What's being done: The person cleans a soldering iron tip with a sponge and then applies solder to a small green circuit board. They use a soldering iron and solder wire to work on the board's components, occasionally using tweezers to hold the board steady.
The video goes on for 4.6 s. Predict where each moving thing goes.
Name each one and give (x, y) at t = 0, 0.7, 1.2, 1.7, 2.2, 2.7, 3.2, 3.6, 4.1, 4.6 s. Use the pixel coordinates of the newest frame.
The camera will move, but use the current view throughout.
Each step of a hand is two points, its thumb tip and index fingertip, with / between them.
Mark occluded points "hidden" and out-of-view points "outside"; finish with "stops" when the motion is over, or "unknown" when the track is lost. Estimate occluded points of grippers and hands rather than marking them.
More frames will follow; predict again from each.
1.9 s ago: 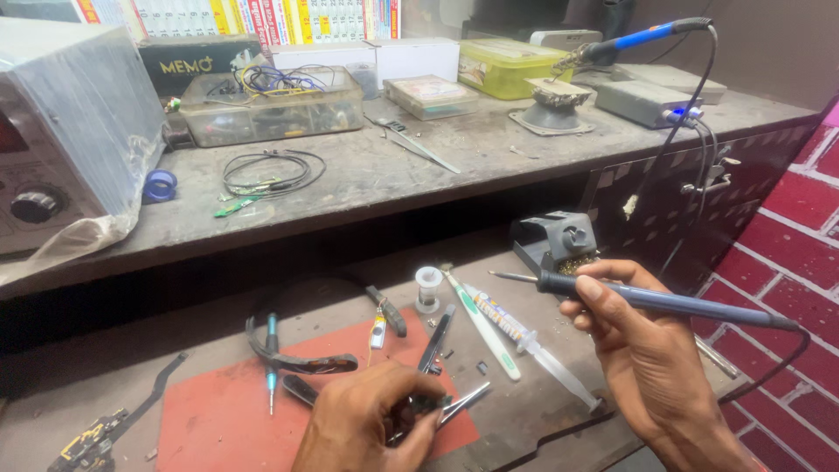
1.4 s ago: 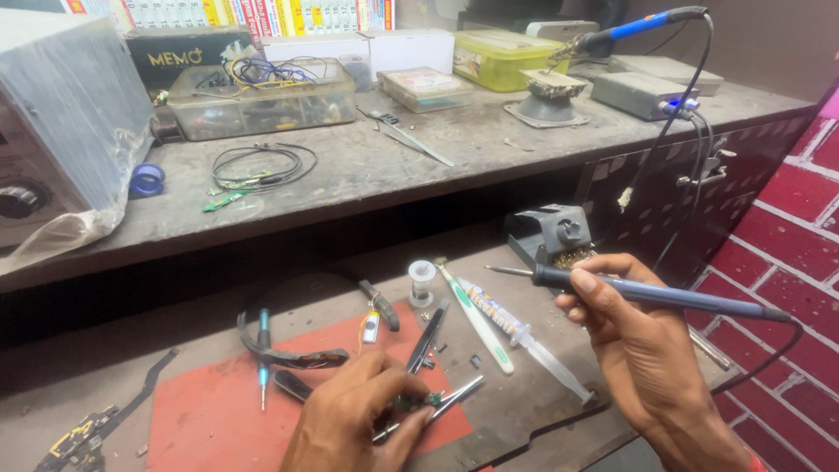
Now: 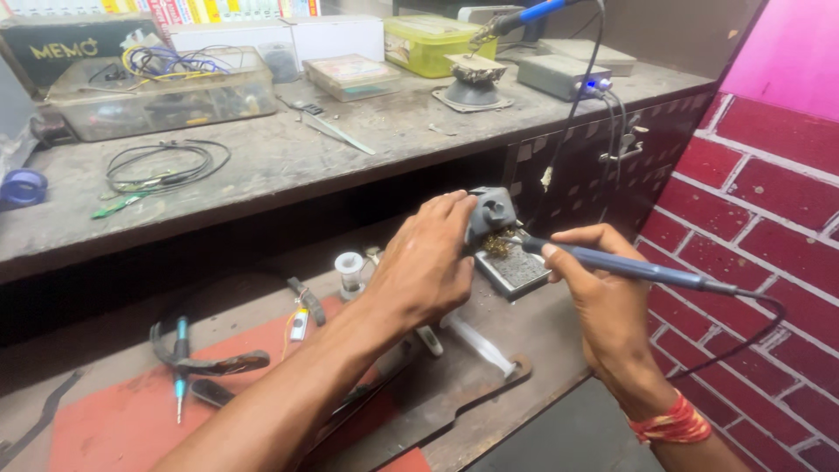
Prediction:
grey-blue soldering iron: (619, 265) (592, 259) (600, 250) (609, 252) (640, 257) (641, 239) (564, 222) (492, 239) stops
left hand: (464, 261)/(468, 197) (464, 263)/(478, 197) (466, 263)/(477, 199) (455, 260)/(476, 199) (451, 260)/(479, 203) (424, 240)/(462, 201) (341, 260)/(343, 232) (334, 281)/(342, 261) (337, 283)/(349, 268) (331, 286)/(343, 271)
right hand: (546, 252)/(554, 239) (533, 266)/(524, 250) (543, 254)/(532, 244) (552, 251)/(544, 248) (591, 252)/(591, 239) (597, 225)/(604, 225) (521, 214)/(516, 227) (438, 247)/(441, 243) stops

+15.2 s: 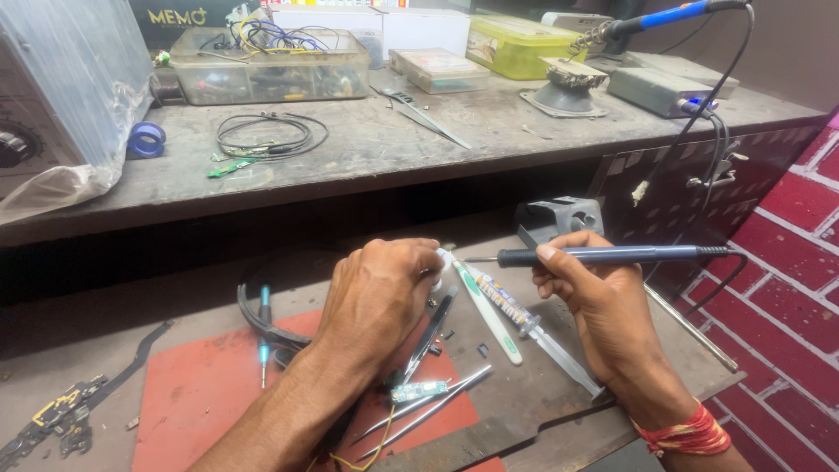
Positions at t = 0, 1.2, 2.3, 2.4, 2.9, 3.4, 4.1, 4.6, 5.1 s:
grey-blue soldering iron: (596, 256) (599, 257) (602, 260) (603, 260) (604, 260) (612, 258) (619, 261) (625, 255) (612, 257)
left hand: (428, 274)/(441, 263) (430, 272)/(443, 265) (430, 265)/(442, 264) (431, 267)/(444, 265) (433, 266)/(443, 272) (438, 269)/(443, 274) (429, 278)/(431, 276) (378, 278)/(374, 268) (337, 284)/(329, 273)

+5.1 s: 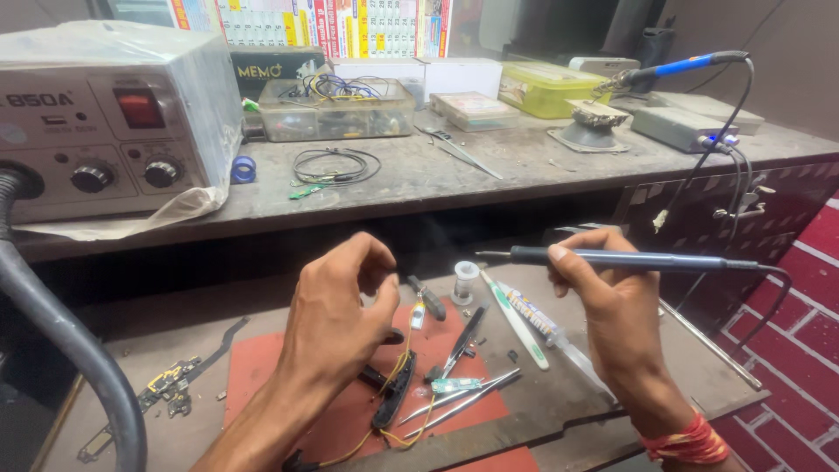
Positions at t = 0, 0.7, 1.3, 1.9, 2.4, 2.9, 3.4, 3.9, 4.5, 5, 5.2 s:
grey-blue soldering iron: (619, 260) (583, 286) (577, 290) (576, 291) (579, 292) (577, 295) (539, 308) (444, 322) (417, 334) (486, 311) (497, 306)
small green circuit board: (456, 385) (456, 385) (456, 385) (456, 385) (472, 382) (408, 316) (350, 306) (353, 322) (361, 335) (386, 342) (398, 346)
black neckband earphones: (391, 337) (391, 337) (391, 337) (391, 337) (391, 337) (391, 337) (391, 337) (391, 337) (361, 334) (350, 285) (362, 274)
left hand: (395, 273)/(388, 265) (355, 270)/(353, 269) (318, 271)/(320, 264) (359, 315)/(359, 308) (455, 379)/(449, 381) (408, 316)/(403, 311) (344, 302)/(339, 306) (342, 316)/(340, 321) (349, 325)/(348, 330) (378, 337)/(379, 337) (391, 343)/(389, 326)
right hand: (556, 255)/(560, 256) (526, 275)/(531, 276) (526, 283)/(529, 280) (522, 281)/(525, 277) (522, 282)/(523, 279) (521, 284)/(515, 271) (483, 300)/(465, 280) (397, 338)/(393, 304) (368, 352)/(374, 323) (427, 316)/(438, 286) (435, 317)/(448, 282)

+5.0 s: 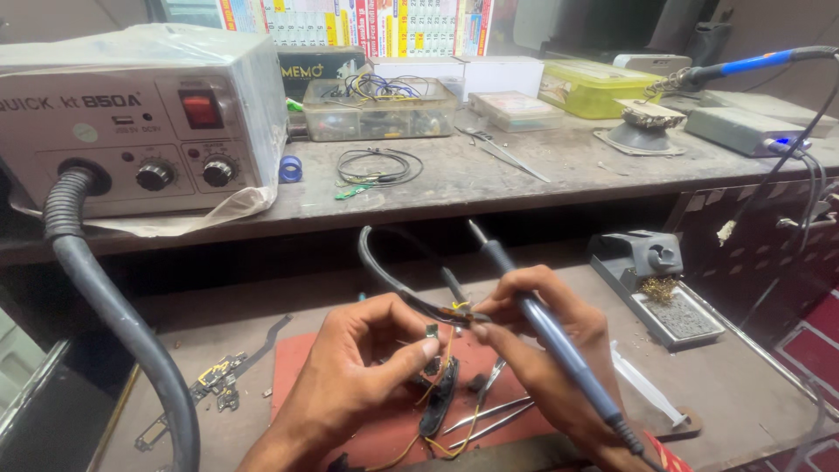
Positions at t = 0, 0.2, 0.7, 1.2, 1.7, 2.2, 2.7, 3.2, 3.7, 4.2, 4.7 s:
grey-blue soldering iron: (545, 324) (557, 319) (563, 322) (567, 323) (566, 319) (570, 319) (552, 321) (554, 303) (556, 277) (543, 261) (544, 265)
small green circuit board: (431, 349) (447, 352) (458, 359) (450, 351) (453, 332) (442, 319) (455, 316) (467, 314) (469, 319) (471, 329) (468, 333)
black neckband earphones: (404, 292) (419, 279) (439, 276) (448, 270) (452, 264) (453, 257) (446, 249) (451, 246) (446, 240) (436, 245) (437, 244)
left hand: (433, 347)/(432, 346) (446, 354)/(444, 335) (455, 337)/(459, 322) (453, 318)/(444, 292) (465, 317)/(474, 291) (454, 304)/(458, 289) (462, 301)/(471, 285) (471, 299)/(483, 282) (477, 298)/(483, 283) (477, 309)/(488, 279) (474, 308)/(482, 281)
right hand: (481, 326)/(494, 296) (489, 328)/(503, 292) (493, 326)/(514, 295) (499, 322)/(515, 291) (500, 321)/(519, 291) (503, 319)/(523, 286) (489, 329)/(507, 293) (491, 330)/(510, 275) (514, 285)/(513, 244) (498, 287)/(502, 233) (500, 294)/(505, 236)

